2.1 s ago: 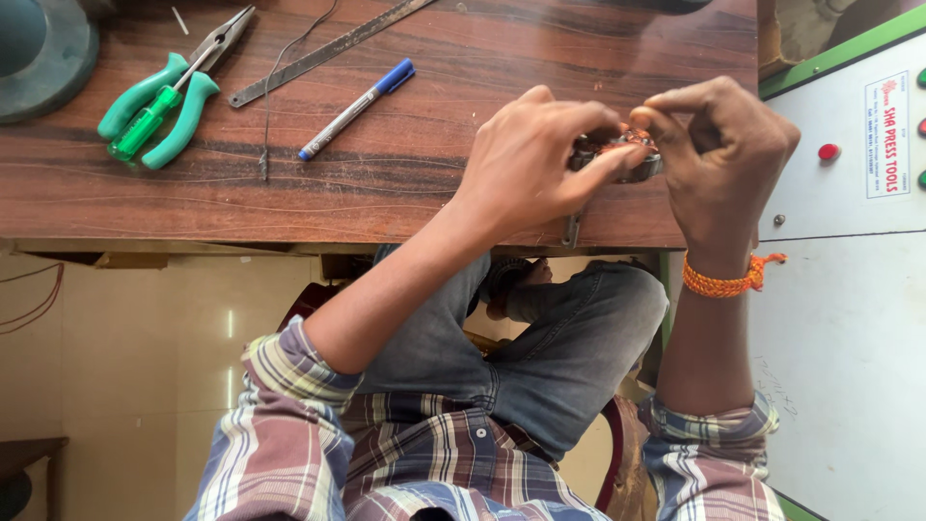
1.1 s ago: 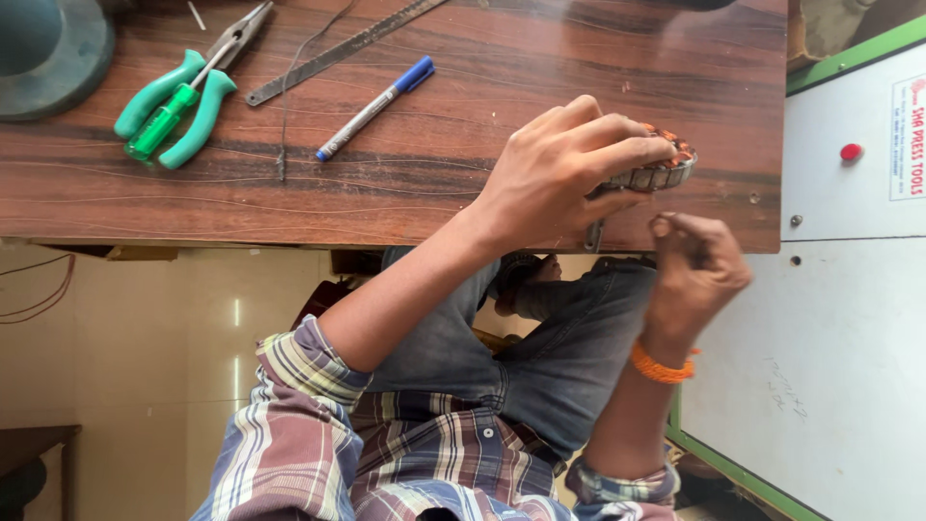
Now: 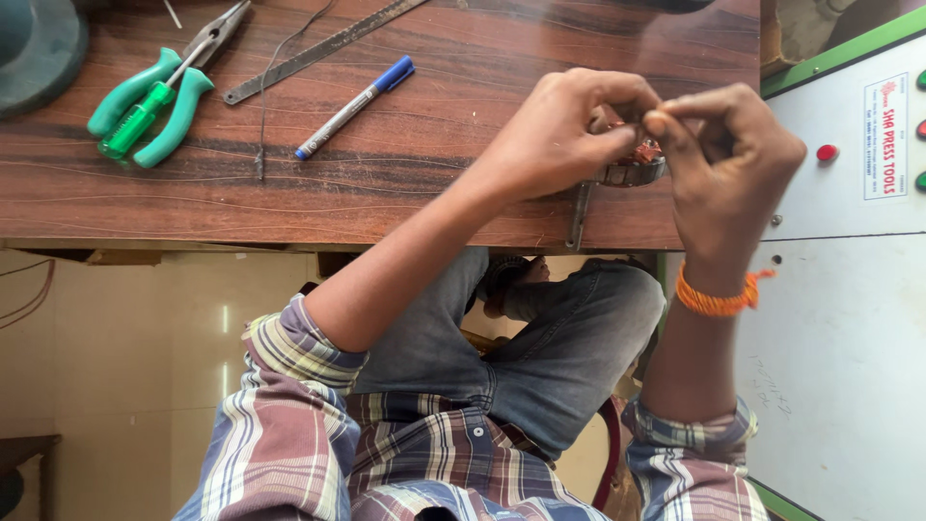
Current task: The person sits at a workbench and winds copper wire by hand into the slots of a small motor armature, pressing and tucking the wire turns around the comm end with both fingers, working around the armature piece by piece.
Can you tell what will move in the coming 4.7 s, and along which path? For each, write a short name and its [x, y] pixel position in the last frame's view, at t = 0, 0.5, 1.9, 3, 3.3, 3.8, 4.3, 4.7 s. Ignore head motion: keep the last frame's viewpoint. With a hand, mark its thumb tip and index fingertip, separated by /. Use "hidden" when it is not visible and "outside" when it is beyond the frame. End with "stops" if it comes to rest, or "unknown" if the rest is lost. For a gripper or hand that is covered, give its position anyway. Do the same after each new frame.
thin copper wire strand: [639, 122] hidden [641, 114] [672, 185] [658, 148] [629, 119] hidden hidden
left hand: [648, 132]/[661, 109] [600, 143]/[617, 126] [643, 131]/[647, 105] [620, 190]/[646, 141] [604, 191]/[630, 140] [626, 174]/[612, 133] [605, 136]/[625, 124] [599, 143]/[614, 130]
right hand: [651, 113]/[669, 117] [589, 201]/[598, 211] [651, 100]/[669, 108] [704, 182]/[715, 193] [670, 128]/[689, 142] [641, 102]/[652, 106] [618, 153]/[636, 157] [578, 209]/[585, 220]

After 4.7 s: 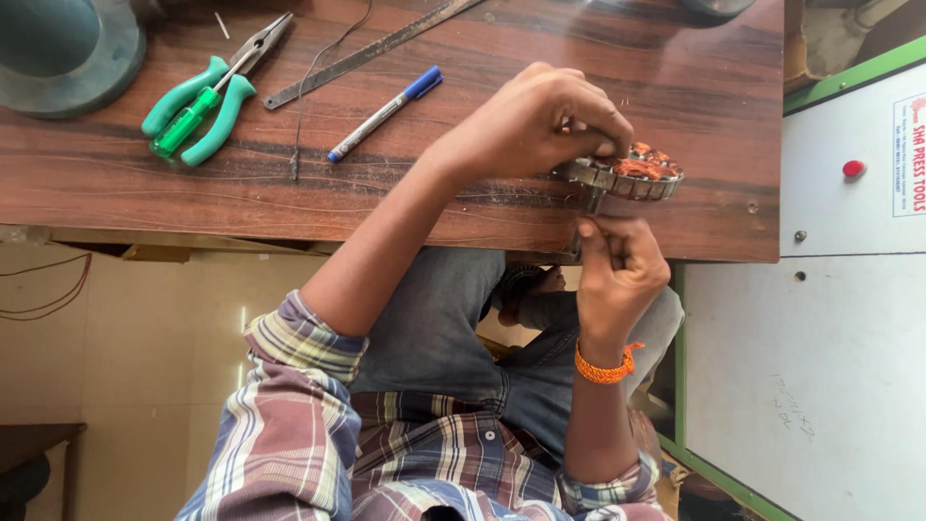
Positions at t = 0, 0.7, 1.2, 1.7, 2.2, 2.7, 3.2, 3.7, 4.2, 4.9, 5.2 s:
motor armature with copper coils and steel shaft: [619, 171] [618, 173] [618, 175] [613, 174] [614, 170] [619, 148] [626, 145] [625, 143] [625, 152] [619, 142] [620, 141]
thin copper wire strand: hidden [679, 182] [665, 129] hidden hidden hidden hidden [676, 129] hidden hidden hidden
left hand: [618, 153]/[633, 140] [631, 210]/[651, 152] [657, 190]/[640, 146] [621, 155]/[642, 144] [618, 181]/[645, 141] [622, 165]/[664, 117] [640, 175]/[660, 117] [642, 171]/[652, 120] [665, 121]/[656, 97] [621, 122]/[643, 109] [622, 122]/[635, 108]
right hand: [595, 218]/[602, 228] [690, 187]/[706, 192] [670, 107]/[685, 109] [637, 179]/[659, 188] [611, 205]/[621, 214] [637, 169]/[646, 170] [670, 192]/[681, 194] [689, 116]/[699, 125] [681, 99]/[682, 101] [612, 169]/[617, 178] [614, 189]/[616, 194]

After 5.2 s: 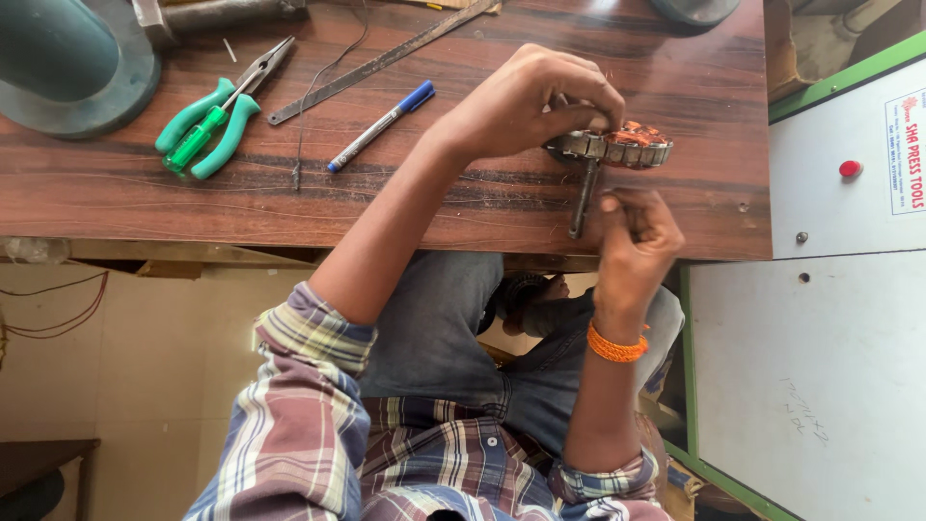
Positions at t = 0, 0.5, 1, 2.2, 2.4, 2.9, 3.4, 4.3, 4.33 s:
thin copper wire strand: hidden [669, 176] [655, 129] [673, 106] [677, 111] hidden hidden [633, 162] [632, 156]
left hand: [609, 128]/[620, 115] [637, 181]/[650, 127] [640, 178]/[652, 128] [648, 124]/[661, 116] [662, 124]/[662, 103] [612, 129]/[632, 130] [603, 128]/[619, 128] [597, 183]/[614, 130] [597, 184]/[613, 132]
right hand: [606, 193]/[609, 199] [689, 175]/[699, 183] [667, 117]/[682, 116] [678, 82]/[710, 103] [679, 89]/[713, 111] [646, 158]/[663, 170] [608, 201]/[615, 218] [641, 165]/[654, 165] [641, 159]/[654, 159]

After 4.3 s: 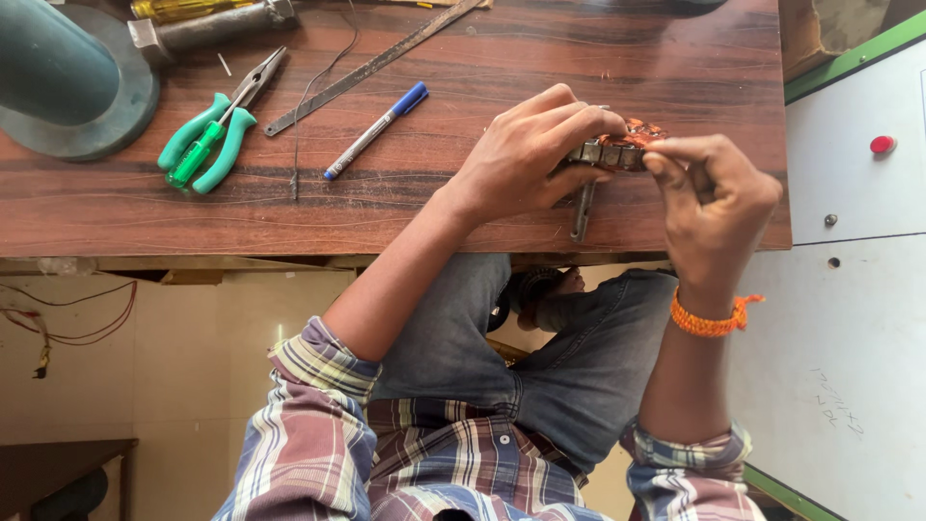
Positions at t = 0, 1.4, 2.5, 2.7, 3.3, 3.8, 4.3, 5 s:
thin copper wire strand: [638, 146] hidden [662, 126] [649, 115] hidden hidden [677, 171] [640, 118]
left hand: [603, 177]/[617, 122] [601, 121]/[621, 119] [631, 178]/[642, 123] [642, 178]/[641, 121] [613, 125]/[619, 115] [622, 129]/[632, 98] [630, 179]/[652, 127] [624, 174]/[636, 119]
right hand: [648, 149]/[662, 148] [600, 178]/[611, 186] [671, 113]/[683, 129] [659, 101]/[669, 107] [646, 135]/[663, 143] [612, 189]/[620, 201] [691, 176]/[707, 179] [646, 111]/[663, 101]

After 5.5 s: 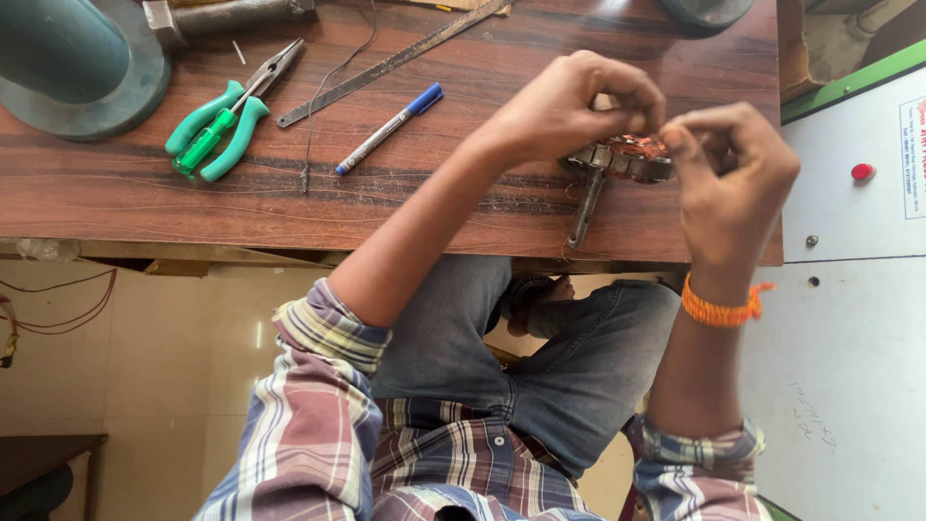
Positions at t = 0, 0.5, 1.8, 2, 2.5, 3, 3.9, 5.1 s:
motor armature with copper coils and steel shaft: [612, 156] [614, 156] [610, 163] [613, 163] [610, 160] [590, 163] [608, 159] [599, 157]
thin copper wire strand: [661, 130] hidden [654, 141] [660, 139] [644, 118] [618, 153] hidden hidden
left hand: [643, 123]/[658, 114] [606, 132]/[625, 121] [618, 189]/[644, 138] [614, 193]/[642, 141] [619, 198]/[630, 141] [595, 151]/[612, 147] [615, 189]/[638, 144] [639, 131]/[634, 114]
right hand: [662, 126]/[677, 134] [605, 194]/[609, 205] [661, 129]/[678, 133] [664, 124]/[683, 133] [650, 92]/[658, 106] [628, 151]/[636, 154] [639, 209]/[637, 197] [634, 105]/[648, 108]

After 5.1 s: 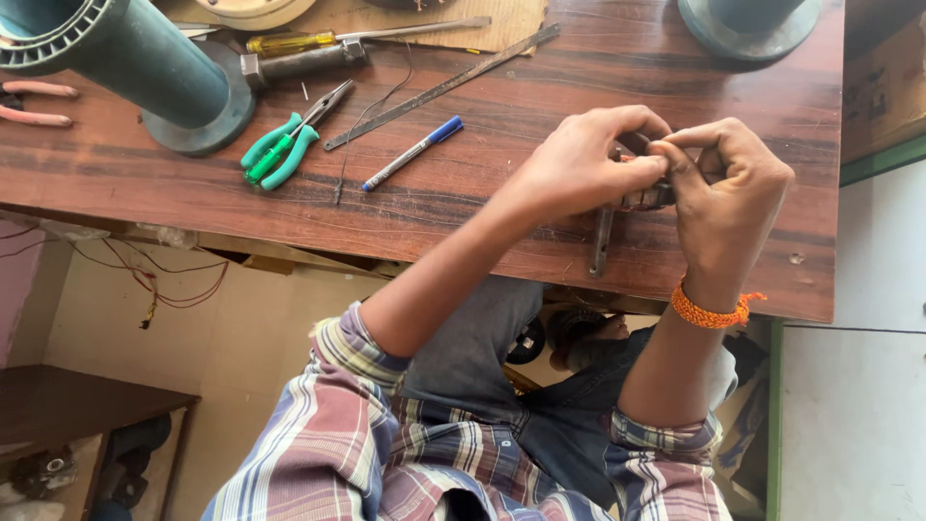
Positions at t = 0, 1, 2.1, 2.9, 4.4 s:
thin copper wire strand: hidden hidden hidden [647, 198] [659, 168]
left hand: [658, 163]/[660, 147] [636, 218]/[651, 163] [674, 180]/[665, 154] [619, 166]/[640, 157] [630, 219]/[631, 175]
right hand: [657, 138]/[673, 142] [656, 239]/[651, 229] [669, 153]/[686, 147] [655, 196]/[667, 192] [663, 155]/[685, 164]

